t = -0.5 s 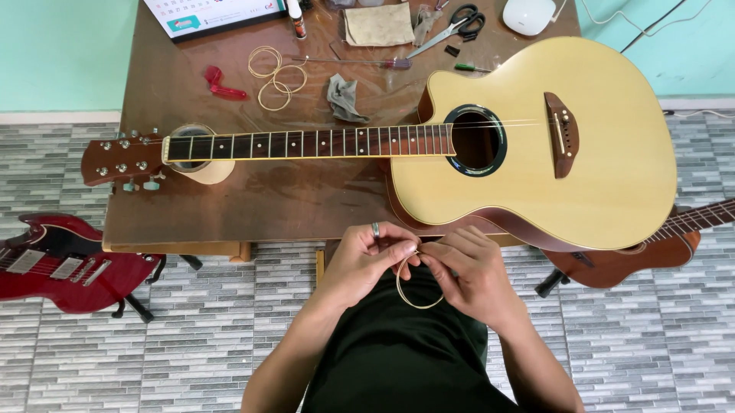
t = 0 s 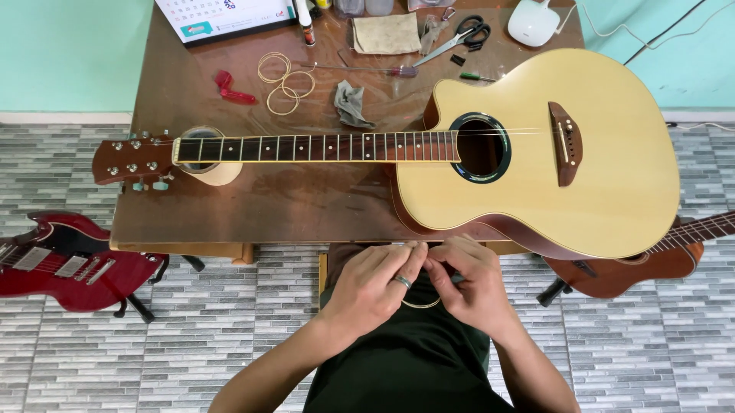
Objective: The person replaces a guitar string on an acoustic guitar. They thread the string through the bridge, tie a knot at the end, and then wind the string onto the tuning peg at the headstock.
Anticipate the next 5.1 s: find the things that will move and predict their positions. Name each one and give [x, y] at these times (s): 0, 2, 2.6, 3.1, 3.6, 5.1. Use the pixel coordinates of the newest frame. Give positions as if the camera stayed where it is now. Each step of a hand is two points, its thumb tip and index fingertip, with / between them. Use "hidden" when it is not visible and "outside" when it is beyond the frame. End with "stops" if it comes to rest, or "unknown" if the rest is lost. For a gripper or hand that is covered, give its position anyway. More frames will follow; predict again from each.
coiled bronze guitar string: [420, 287] [352, 92] [307, 114] [307, 114] [307, 114] [341, 98]
right hand: [428, 259]/[425, 266] [355, 76]/[353, 78] [342, 82]/[351, 87] [355, 95]/[361, 93] [332, 95]/[334, 103] [333, 62]/[309, 32]

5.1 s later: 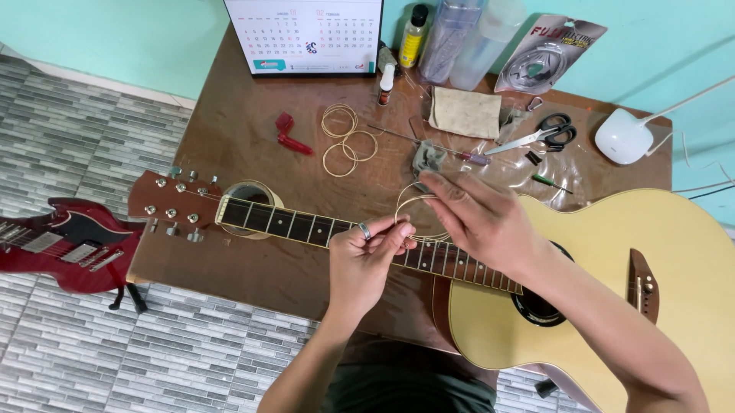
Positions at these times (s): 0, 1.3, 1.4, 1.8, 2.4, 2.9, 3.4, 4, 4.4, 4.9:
coiled bronze guitar string: [421, 213] [418, 249] [420, 243] [423, 229] [421, 230] [408, 275] [431, 274] [426, 242] [424, 255] [420, 266]
left hand: [410, 229]/[409, 219] [405, 225]/[422, 230] [380, 205]/[413, 213] [419, 229]/[394, 217] [399, 214]/[395, 211] [399, 283]/[386, 285] [420, 266]/[417, 278] [423, 231]/[406, 208] [424, 249]/[429, 241] [398, 220]/[425, 246]
right hand: [433, 198]/[420, 169] [446, 229]/[427, 225] [450, 227]/[433, 225] [451, 219]/[440, 222] [444, 231]/[434, 230] [430, 254]/[417, 252] [432, 238]/[417, 229] [446, 227]/[440, 230] [443, 242]/[425, 236] [436, 246]/[424, 245]

